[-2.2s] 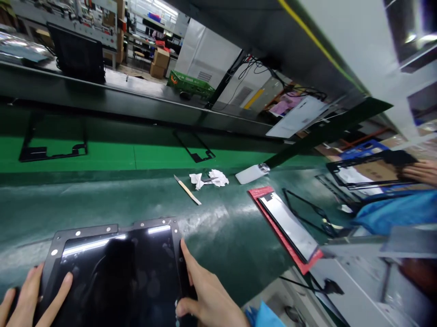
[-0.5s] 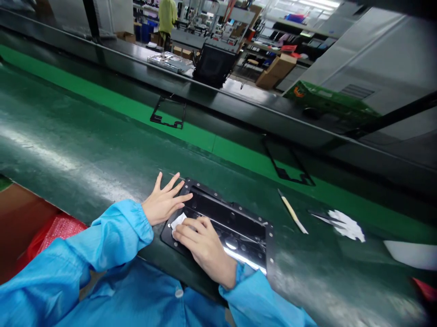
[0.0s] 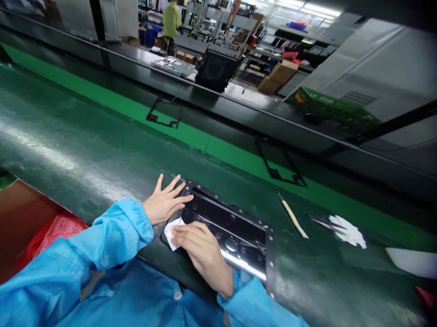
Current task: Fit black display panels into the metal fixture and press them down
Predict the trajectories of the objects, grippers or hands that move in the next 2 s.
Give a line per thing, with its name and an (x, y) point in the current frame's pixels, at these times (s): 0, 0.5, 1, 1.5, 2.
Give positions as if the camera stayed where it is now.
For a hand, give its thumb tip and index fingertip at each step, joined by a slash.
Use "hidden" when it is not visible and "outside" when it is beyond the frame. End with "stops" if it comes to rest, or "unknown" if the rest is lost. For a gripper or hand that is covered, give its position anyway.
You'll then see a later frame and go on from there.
white wiping cloth: (173, 233) (172, 243) (177, 240) (309, 278) (367, 313)
left hand: (182, 205)/(193, 196) (182, 205)/(193, 196) (183, 205)/(194, 197) (183, 205)/(194, 196) (190, 223)/(192, 198)
right hand: (183, 239)/(171, 240) (187, 248)/(171, 246) (188, 244)/(173, 240) (342, 290)/(322, 273) (247, 214)/(235, 201)

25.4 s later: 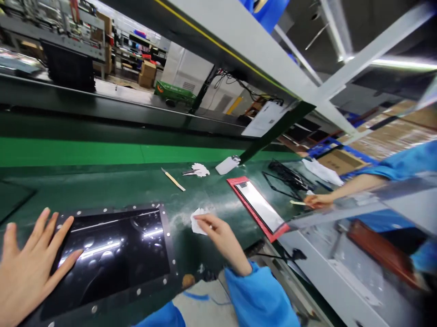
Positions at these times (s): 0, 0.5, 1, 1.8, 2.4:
right hand: (202, 216)/(197, 214) (156, 209)/(161, 202) (159, 208)/(162, 199) (165, 257)/(170, 230) (147, 324)/(149, 303)

